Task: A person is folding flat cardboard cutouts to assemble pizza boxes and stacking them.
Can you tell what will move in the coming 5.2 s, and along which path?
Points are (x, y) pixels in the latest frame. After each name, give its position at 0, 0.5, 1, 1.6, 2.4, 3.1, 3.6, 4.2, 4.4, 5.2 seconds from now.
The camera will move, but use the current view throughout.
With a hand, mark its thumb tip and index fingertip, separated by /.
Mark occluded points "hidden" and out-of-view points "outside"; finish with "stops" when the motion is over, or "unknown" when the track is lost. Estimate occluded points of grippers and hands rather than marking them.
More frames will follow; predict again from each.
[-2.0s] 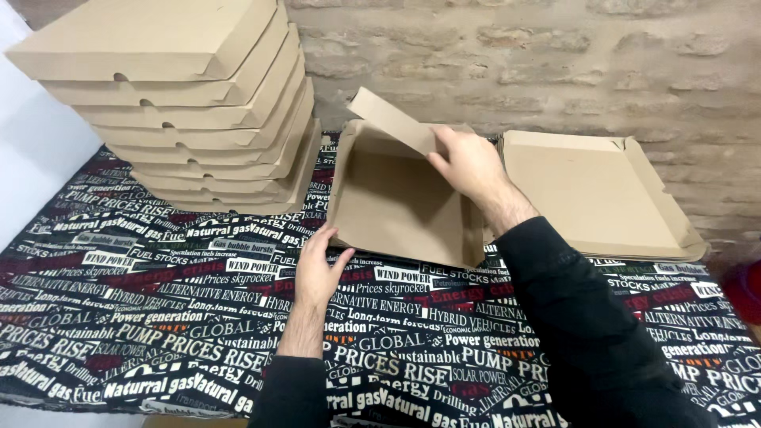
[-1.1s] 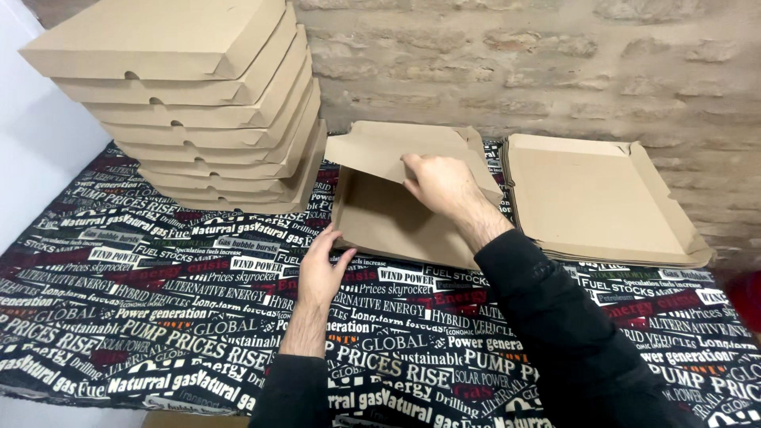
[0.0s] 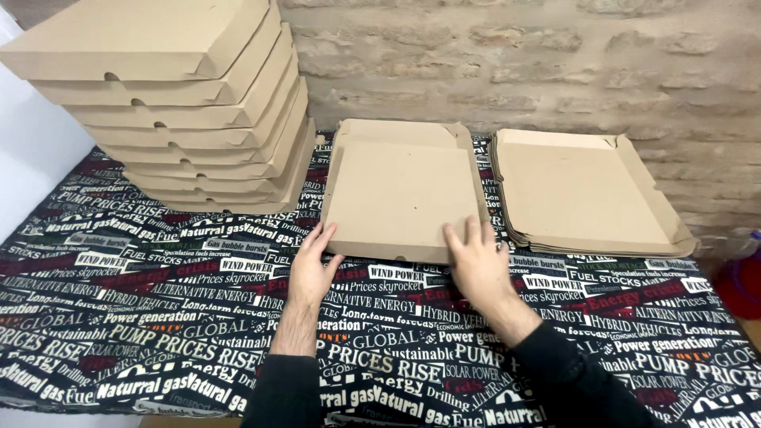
cardboard pizza box: (402, 200) (402, 198) (403, 199) (403, 197) (404, 198) (402, 200) (411, 202) (418, 218) (406, 267) (165, 291)
left hand: (341, 258)/(334, 224) (341, 257)/(332, 223) (380, 263)/(375, 231) (465, 251)/(472, 239) (458, 262)/(471, 238) (441, 270)/(455, 247) (463, 287)/(443, 287) (382, 265)/(366, 258) (359, 318)/(351, 308) (126, 352)/(76, 386)
right hand: (457, 269)/(449, 229) (472, 266)/(472, 234) (471, 265)/(491, 229) (470, 262)/(469, 254) (486, 247)/(476, 252) (469, 248)/(466, 263) (483, 239)/(475, 248) (498, 237)/(488, 236) (495, 245)/(489, 246) (457, 269)/(450, 273)

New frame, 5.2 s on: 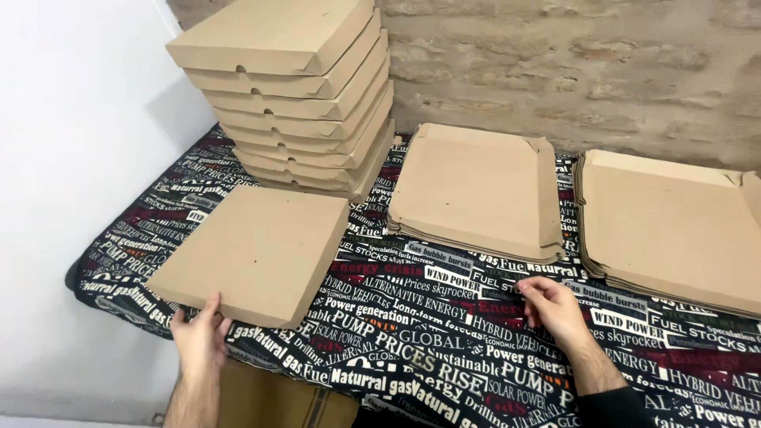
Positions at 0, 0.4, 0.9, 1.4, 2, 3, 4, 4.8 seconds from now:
cardboard pizza box: (253, 253) (261, 241) (269, 239) stops
cardboard pizza box base: (476, 190) (476, 190) (476, 190) (478, 185) (481, 185) (522, 180) (551, 229) (545, 222)
left hand: (218, 296)/(178, 315) (235, 284)/(204, 283) (353, 282)/(342, 259) (498, 256)/(499, 236) (490, 242)/(489, 238) (484, 227)/(488, 218) (490, 290)/(475, 291) (495, 295)/(493, 288)
right hand: (523, 286)/(515, 289) (517, 291)/(511, 291) (515, 293)/(512, 290) (512, 297)/(509, 293) (511, 297)/(507, 293) (577, 269)/(617, 249) (530, 281)/(524, 264) (529, 283)/(525, 264)

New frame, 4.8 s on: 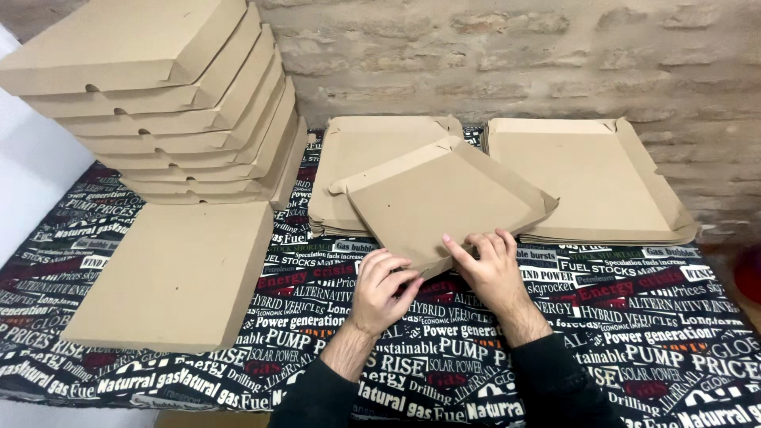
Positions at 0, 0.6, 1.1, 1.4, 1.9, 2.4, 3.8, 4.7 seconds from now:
cardboard pizza box base: (442, 202) (445, 204) (449, 224) (456, 218) (463, 211) (463, 209) (451, 211) (453, 216)
left hand: (422, 279)/(418, 273) (426, 276)/(416, 259) (365, 267)/(353, 263) (357, 245)/(319, 221) (396, 271)/(392, 269) (400, 266)/(394, 259) (389, 274)/(383, 276) (374, 260)/(369, 263)
right hand: (456, 258)/(447, 241) (458, 260)/(450, 243) (552, 219)/(526, 214) (500, 238)/(509, 226) (464, 253)/(451, 242) (458, 257)/(449, 247) (469, 252)/(462, 239) (513, 239)/(560, 210)

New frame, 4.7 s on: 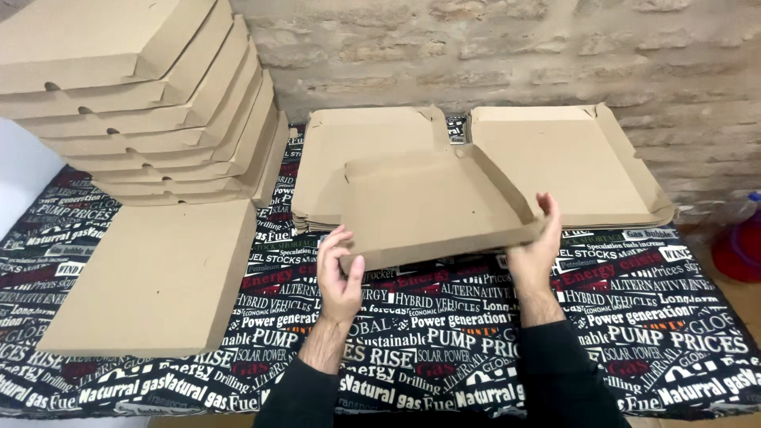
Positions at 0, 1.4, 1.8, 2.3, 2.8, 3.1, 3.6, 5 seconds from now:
cardboard pizza box base: (438, 207) (439, 199) (436, 197) (448, 213) (429, 203) (421, 206) (458, 198) (370, 200)
left hand: (360, 255)/(355, 258) (385, 264)/(382, 259) (373, 253)/(364, 259) (358, 246)/(333, 224) (396, 274)/(390, 268) (357, 260)/(360, 259) (403, 284)/(380, 277) (397, 278)/(393, 251)
right hand: (498, 228)/(543, 198) (454, 245)/(448, 233) (504, 227)/(558, 202) (494, 228)/(498, 224) (459, 240)/(457, 227) (503, 237)/(537, 198) (578, 211)/(533, 206) (516, 224)/(525, 209)

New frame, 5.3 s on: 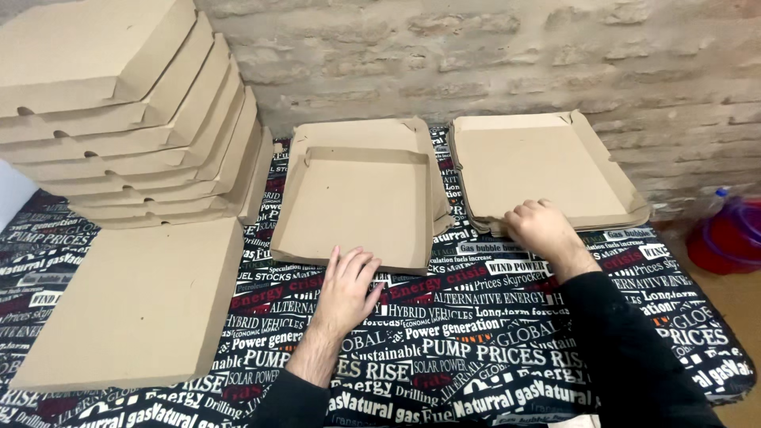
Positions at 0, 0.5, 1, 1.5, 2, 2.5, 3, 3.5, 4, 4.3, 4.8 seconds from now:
cardboard pizza box lid: (542, 169) (570, 152) (548, 215) (558, 214) (560, 215) (553, 214) (561, 213) (572, 214) (564, 211) (563, 217) (569, 217)
left hand: (383, 285)/(380, 261) (382, 283)/(381, 263) (462, 266)/(459, 255) (476, 259)/(474, 257) (480, 262)/(478, 260) (448, 245)/(446, 241) (491, 269)/(483, 223) (478, 252)/(476, 246) (492, 260)/(489, 244) (449, 252)/(446, 244) (501, 272)/(499, 235)
right hand: (506, 225)/(509, 221) (558, 181)/(558, 177) (510, 263)/(514, 255) (508, 262)/(511, 257) (503, 263)/(505, 259) (685, 264)/(691, 255) (564, 244)/(575, 236) (550, 257)/(543, 240) (543, 256)/(548, 234) (638, 239)/(686, 233) (559, 251)/(555, 242)

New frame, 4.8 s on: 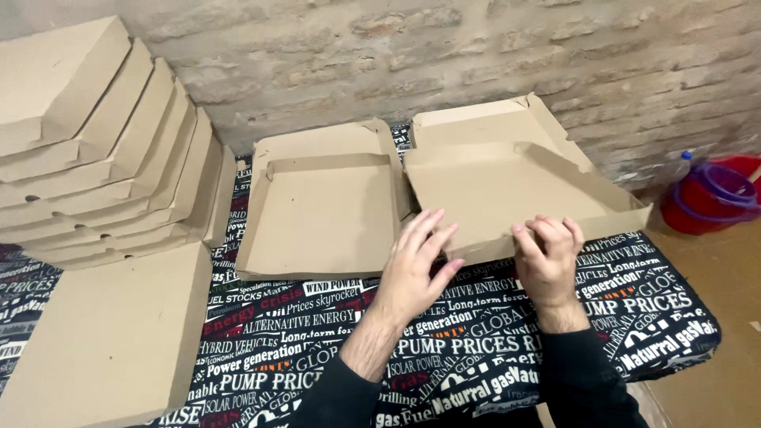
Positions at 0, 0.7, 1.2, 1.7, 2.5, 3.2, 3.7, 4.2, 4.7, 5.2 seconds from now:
cardboard pizza box lid: (514, 200) (502, 201) (498, 199) (516, 194) (500, 198) (528, 171) (523, 100) (428, 106) (325, 169) (304, 167)
left hand: (462, 261)/(456, 225) (448, 251)/(446, 236) (438, 249)/(432, 240) (450, 254)/(438, 212) (454, 259)/(447, 243) (455, 273)/(444, 267) (352, 263)/(337, 236) (281, 278)/(254, 257) (292, 284)/(266, 263) (290, 285)/(265, 267)
right hand: (522, 233)/(515, 225) (520, 239)/(509, 227) (559, 226)/(617, 208) (545, 225)/(547, 220) (533, 233)/(544, 211) (520, 248)/(530, 225) (525, 161)/(547, 148) (443, 151)/(452, 129) (352, 183)/(344, 157) (329, 185)/(324, 159)

